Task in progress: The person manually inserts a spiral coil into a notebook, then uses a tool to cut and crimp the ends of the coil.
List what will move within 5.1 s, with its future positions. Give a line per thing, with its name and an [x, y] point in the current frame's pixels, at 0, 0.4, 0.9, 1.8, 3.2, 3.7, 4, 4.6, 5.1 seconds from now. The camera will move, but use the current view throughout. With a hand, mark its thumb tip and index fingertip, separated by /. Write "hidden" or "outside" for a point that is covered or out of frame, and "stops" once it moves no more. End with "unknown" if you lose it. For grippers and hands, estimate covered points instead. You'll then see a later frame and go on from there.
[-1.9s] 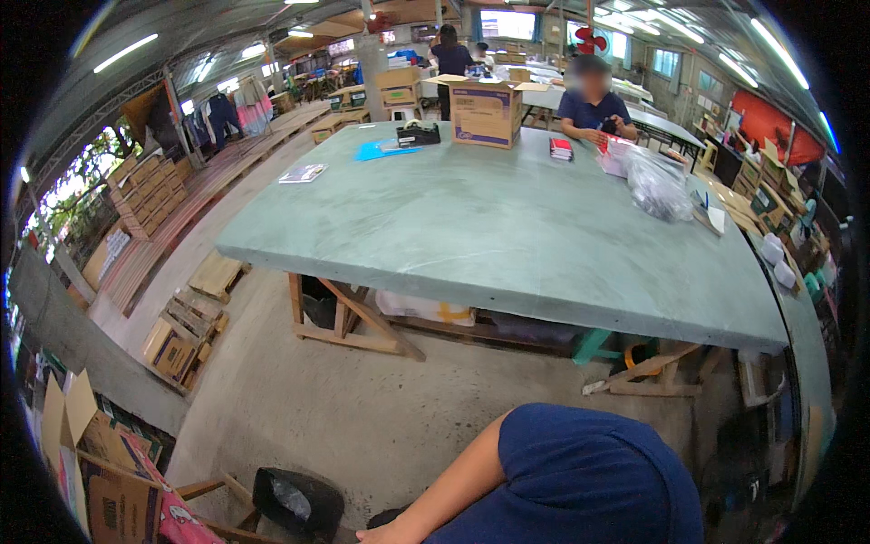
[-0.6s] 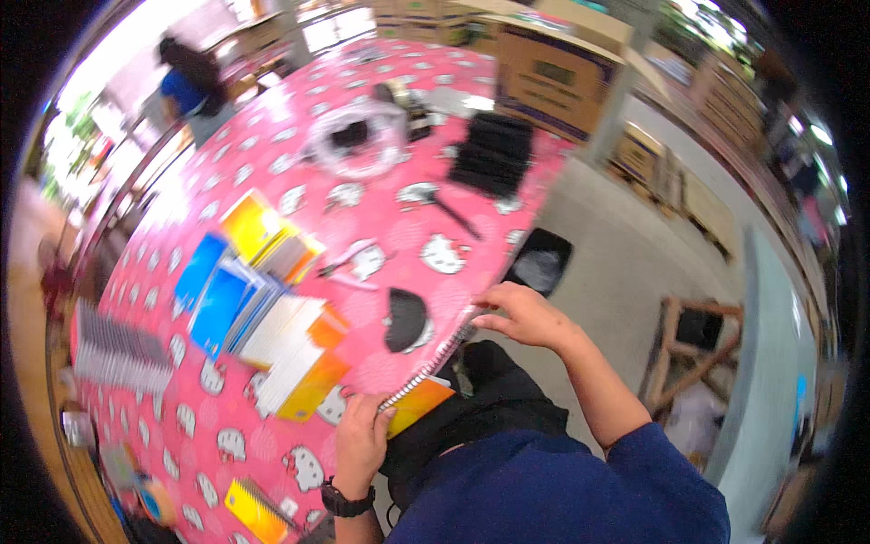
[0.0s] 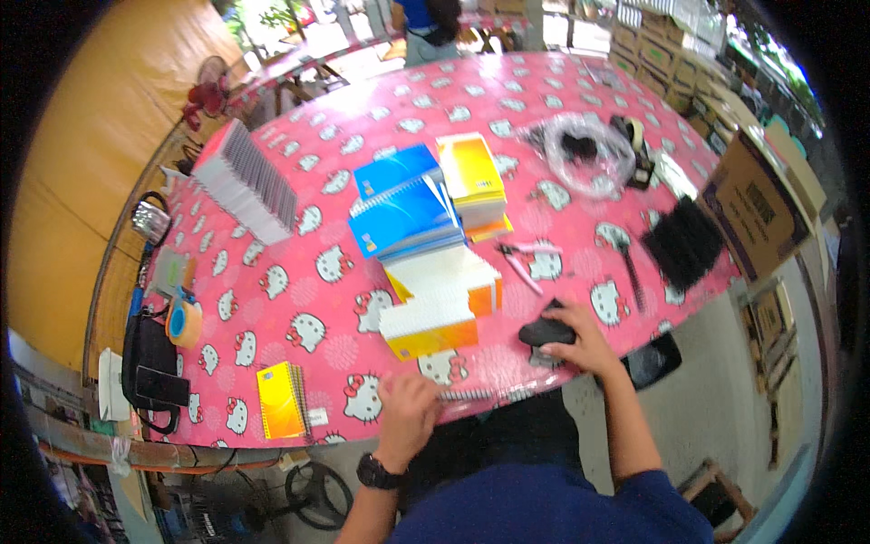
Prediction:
black rubber pad: [546, 332] [493, 382] [483, 385] [562, 319] stops
yellow pocket notebook: [459, 398] [446, 395] [466, 404] [480, 391] [443, 429] [270, 394] [277, 395] [284, 387] [279, 398]
yellow pocket notebook: hidden hidden hidden hidden [414, 350] [414, 350] [418, 335] [424, 363] [428, 363]
left hand: [443, 407]/[443, 385] [445, 395]/[410, 365] [458, 405]/[442, 395] [465, 387]/[451, 379] [451, 412]/[444, 402] [266, 423]/[252, 418] [276, 425]/[254, 420] [324, 397]/[262, 367] [432, 381]/[390, 332]
right hand: [545, 352]/[546, 320] [512, 383]/[482, 378] [492, 397]/[475, 386] [564, 326]/[575, 296] [453, 411]/[450, 397] [452, 336]/[441, 311] [446, 318]/[438, 306] [439, 338]/[432, 327] [458, 335]/[450, 323]

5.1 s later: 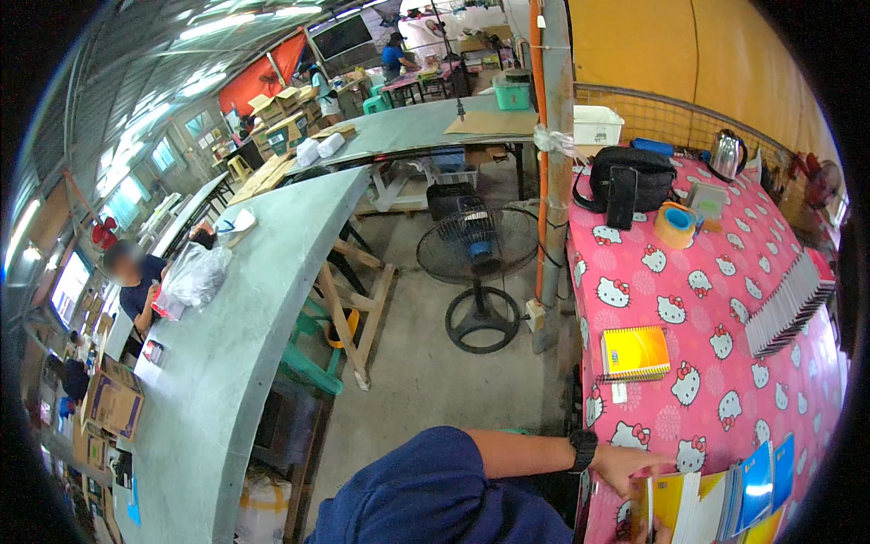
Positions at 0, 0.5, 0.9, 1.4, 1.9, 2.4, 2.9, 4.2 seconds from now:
yellow pocket notebook: [643, 509] [632, 507] [633, 515] [632, 526] [628, 528] [631, 535] [629, 535] [617, 521]
left hand: [621, 504]/[672, 471] [628, 503]/[649, 472] [622, 524]/[636, 524] [616, 529]/[623, 539] [615, 529]/[621, 534] [617, 538]/[626, 542] [612, 541]/[622, 540] outside
right hand: [646, 528]/[657, 521] [640, 533]/[654, 523] [632, 528]/[629, 524] unknown

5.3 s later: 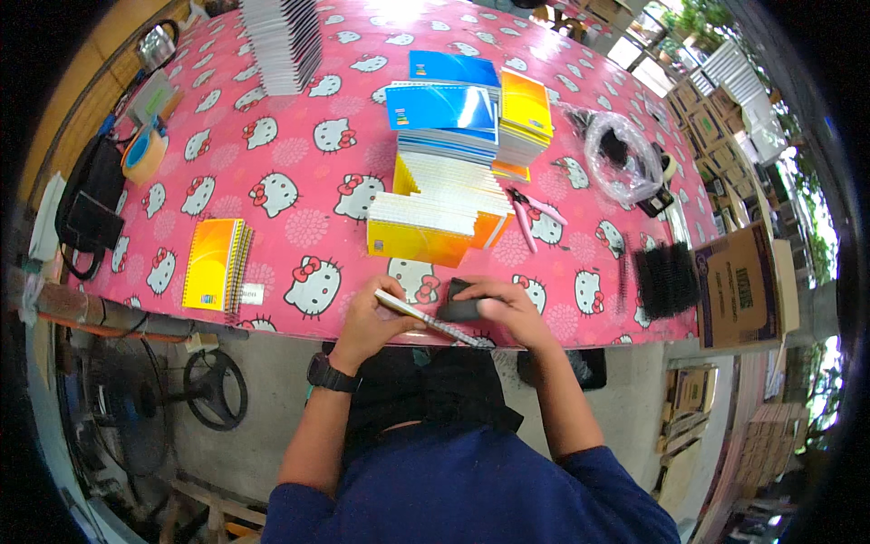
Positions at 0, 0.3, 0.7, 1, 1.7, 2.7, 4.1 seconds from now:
black rubber pad: [461, 302] [458, 313] [434, 293] [415, 295] [466, 274] [486, 268] [551, 287]
yellow pocket notebook: [424, 318] [419, 314] [420, 319] [421, 323] [425, 322] [407, 333] [231, 250]
black spiral coil: [465, 336] [450, 332] [452, 333] [442, 327] [433, 312] [430, 325] hidden
left hand: [418, 322]/[396, 295] [414, 321]/[398, 304] [419, 325]/[398, 304] [423, 324]/[402, 300] [418, 317]/[399, 295] [418, 332]/[411, 318] [253, 254]/[226, 207]
right hand: [476, 305]/[460, 301] [487, 305]/[454, 302] [451, 300]/[433, 294] [445, 295]/[422, 292] [488, 301]/[495, 293] [418, 336]/[425, 312] [533, 286]/[559, 266]

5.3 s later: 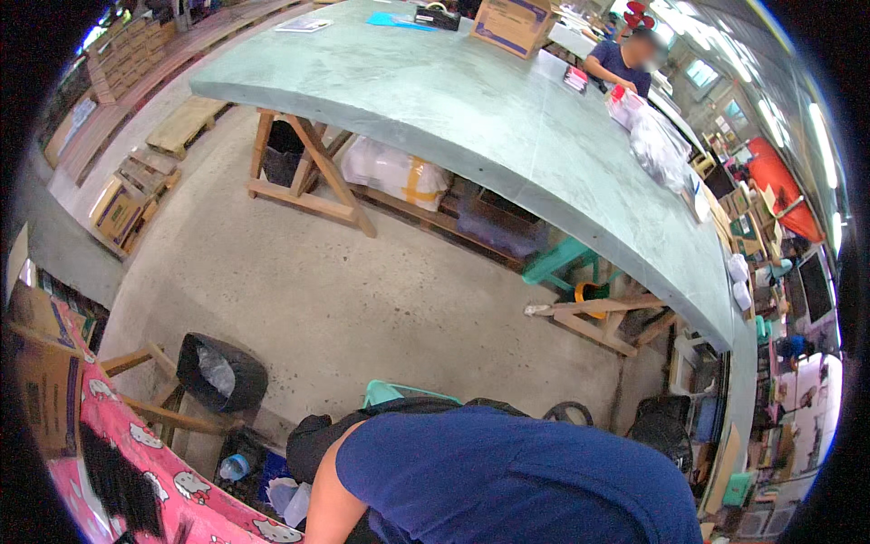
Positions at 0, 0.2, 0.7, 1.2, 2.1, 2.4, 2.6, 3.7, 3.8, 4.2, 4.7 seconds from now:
right hand: outside outside outside outside outside/[183, 540] outside/[165, 537] outside outside outside outside outside

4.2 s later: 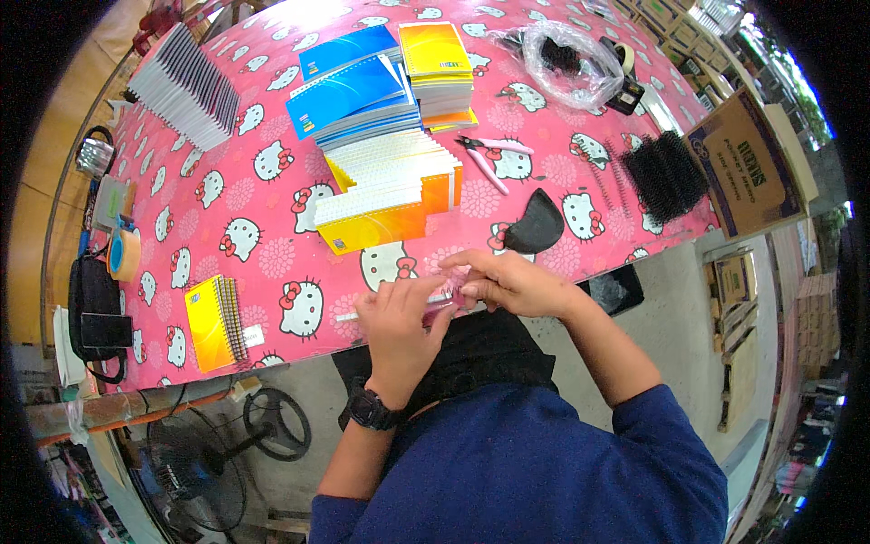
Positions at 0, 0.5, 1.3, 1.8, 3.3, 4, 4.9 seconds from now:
black rubber pad: [536, 223] [526, 228] [458, 298] [448, 292] [458, 246] [476, 244] [439, 268]
yellow pocket notebook: [397, 307] [389, 306] [400, 309] [394, 303] [401, 300] [408, 314] [421, 310]
black spiral coil: [462, 287] [480, 288] [499, 319] hidden [463, 295] [454, 313] [429, 304]
left hand: [447, 306]/[439, 286] [450, 312]/[436, 299] [424, 315]/[409, 312] [423, 313]/[405, 306] [423, 308]/[409, 301] [422, 324]/[406, 312] [423, 307]/[363, 262]
right hand: [465, 293]/[442, 261] [523, 254]/[528, 203] [499, 306]/[454, 300] [476, 317]/[439, 284] [466, 293]/[455, 280] [472, 270]/[476, 218] [453, 283]/[439, 276]

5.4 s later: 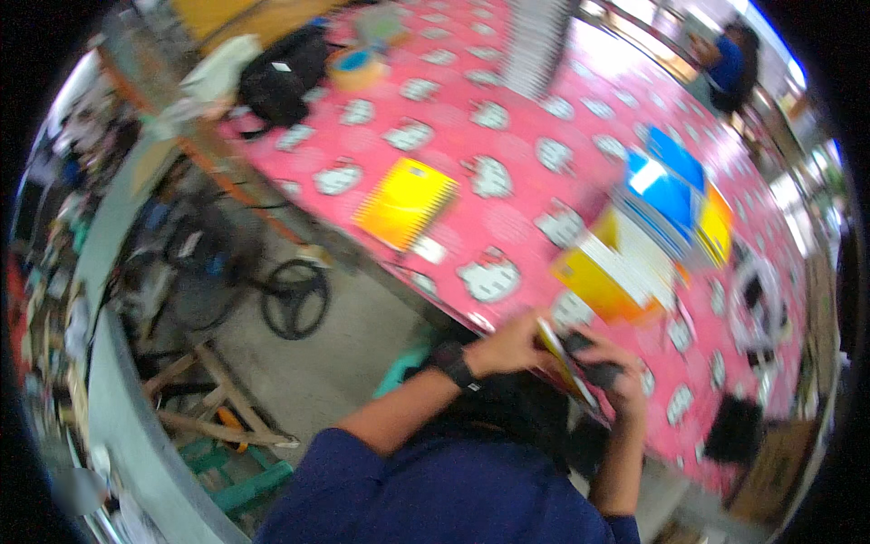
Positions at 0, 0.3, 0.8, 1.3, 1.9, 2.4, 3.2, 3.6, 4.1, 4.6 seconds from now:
black rubber pad: [593, 362] [587, 346] [600, 340] [614, 334] [633, 326] [633, 326] [603, 317] [656, 374] [667, 374] [667, 374]
yellow pocket notebook: [565, 364] [562, 366] [569, 359] [566, 331] [547, 303] [533, 311] [378, 188] [393, 195] [410, 191] [422, 199]
yellow pocket notebook: hidden hidden hidden hidden hidden hidden hidden [610, 319] [597, 294] [530, 316]
black spiral coil: [576, 373] [571, 380] [571, 356] [574, 339] hidden hidden hidden hidden hidden hidden
left hand: [557, 366]/[553, 333] [550, 369]/[541, 336] [556, 358]/[548, 328] [555, 289]/[555, 280] [522, 284]/[522, 272] [518, 289]/[515, 279] [356, 212]/[339, 190] [367, 218]/[349, 192] [427, 230]/[406, 158] [536, 315]/[538, 281]
right hand: [608, 377]/[581, 347] [587, 374]/[567, 346] [581, 357]/[600, 318] [569, 299]/[575, 283] [540, 291]/[554, 278] [536, 295]/[539, 282] [602, 335]/[619, 319] [668, 382]/[675, 374] [618, 300]/[629, 284] [591, 346]/[598, 338]

